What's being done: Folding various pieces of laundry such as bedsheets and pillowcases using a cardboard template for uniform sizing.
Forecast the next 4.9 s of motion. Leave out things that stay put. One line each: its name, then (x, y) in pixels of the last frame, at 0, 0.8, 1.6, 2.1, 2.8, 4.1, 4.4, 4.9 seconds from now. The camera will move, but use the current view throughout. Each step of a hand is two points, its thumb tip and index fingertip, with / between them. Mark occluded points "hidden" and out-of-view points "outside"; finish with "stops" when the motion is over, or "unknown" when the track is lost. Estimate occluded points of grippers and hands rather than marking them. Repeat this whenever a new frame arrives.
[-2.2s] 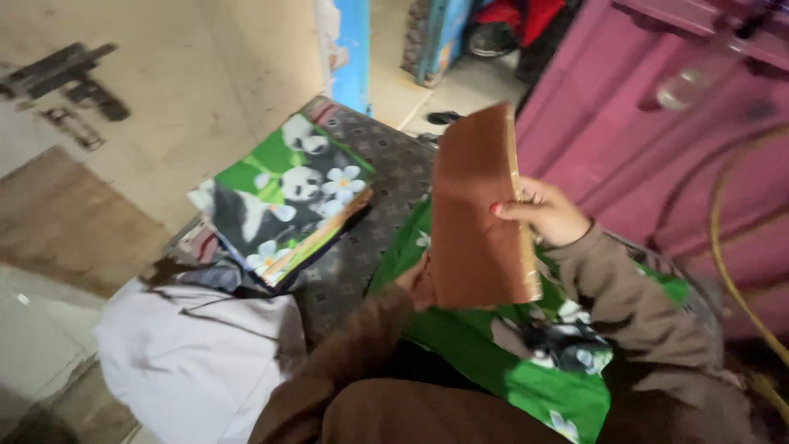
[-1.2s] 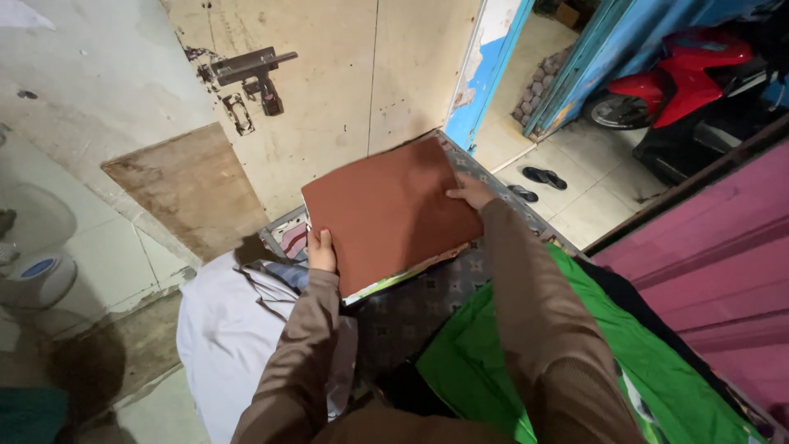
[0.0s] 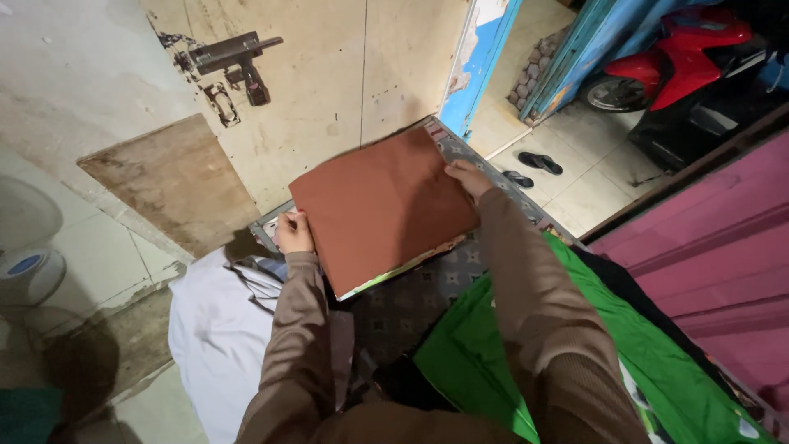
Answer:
folded brown cloth: (382, 207) (384, 210) (385, 206) (382, 212) (375, 215) (375, 228) stops
cardboard template: hidden hidden (508, 148) (703, 128) (550, 410) outside stops
green panda-print pillowcase: (487, 352) (487, 352) (487, 352) (487, 352) (487, 352) (571, 419) (570, 410) (591, 410)
left hand: (300, 211)/(298, 219) (300, 207)/(298, 215) (299, 204)/(291, 206) (359, 219)/(342, 190) (422, 233)/(408, 199) (443, 351)/(450, 324) (443, 343)/(448, 332) (472, 365)/(478, 349)
right hand: (446, 166)/(448, 171) (453, 169)/(452, 175) (573, 113)/(569, 110) (788, 139)/outside (642, 443)/outside outside outside outside

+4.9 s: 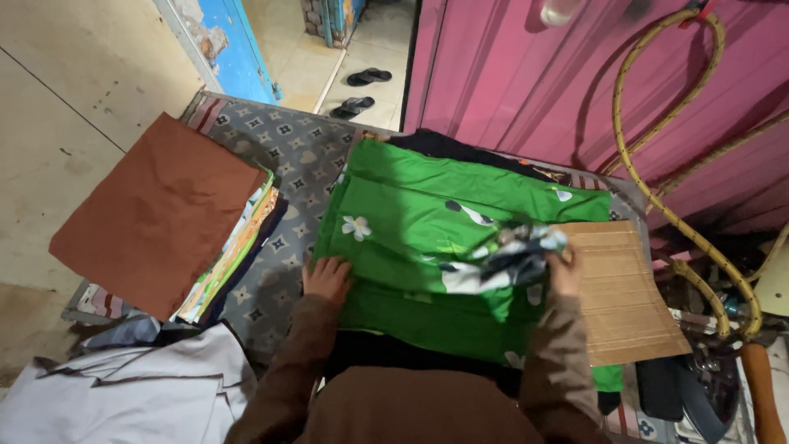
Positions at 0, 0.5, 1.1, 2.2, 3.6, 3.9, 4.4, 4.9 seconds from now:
green panda-print pillowcase: (444, 247) (448, 238) (433, 259) (402, 251) (439, 256) (436, 259) (428, 251) (408, 253)
left hand: (350, 278)/(346, 262) (328, 267)/(327, 261) (437, 313)/(436, 281) (373, 231)/(365, 226) (517, 262)/(520, 259) (536, 278)/(523, 263) (494, 257)/(494, 248) (392, 234)/(386, 230)
right hand: (548, 253)/(561, 241) (556, 236)/(572, 226) (535, 286)/(545, 283) (439, 264)/(445, 243) (510, 276)/(514, 255) (532, 283)/(531, 275) (514, 284)/(506, 276) (433, 278)/(441, 255)

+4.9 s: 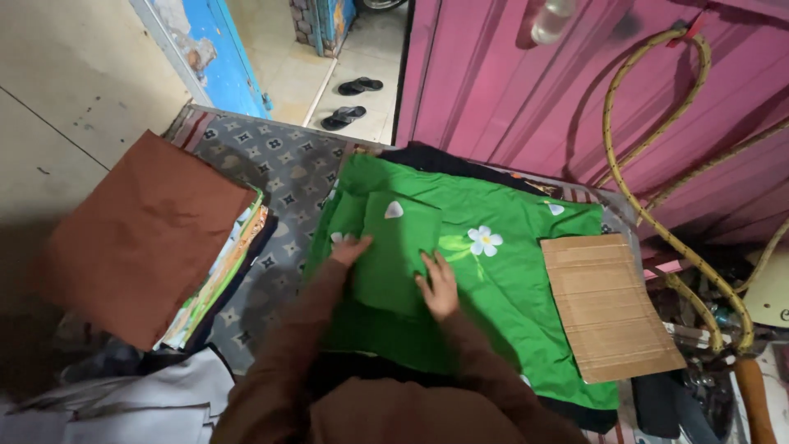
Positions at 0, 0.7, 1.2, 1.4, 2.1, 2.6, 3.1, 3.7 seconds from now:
green panda-print pillowcase: (392, 253) (372, 243) (368, 245) (371, 248) (361, 241) (361, 242) (363, 240) (364, 254)
left hand: (375, 234)/(370, 230) (347, 223)/(335, 208) (339, 256)/(315, 239) (338, 257)/(314, 240) (341, 208)/(333, 171) (355, 235)/(352, 209) (333, 260)/(318, 228) (318, 266)/(315, 263)
right hand: (417, 277)/(424, 254) (373, 300)/(371, 270) (408, 201)/(412, 194) (403, 208)/(416, 198) (376, 247)/(381, 215) (360, 285)/(358, 254) (378, 293)/(381, 261) (393, 290)/(392, 285)

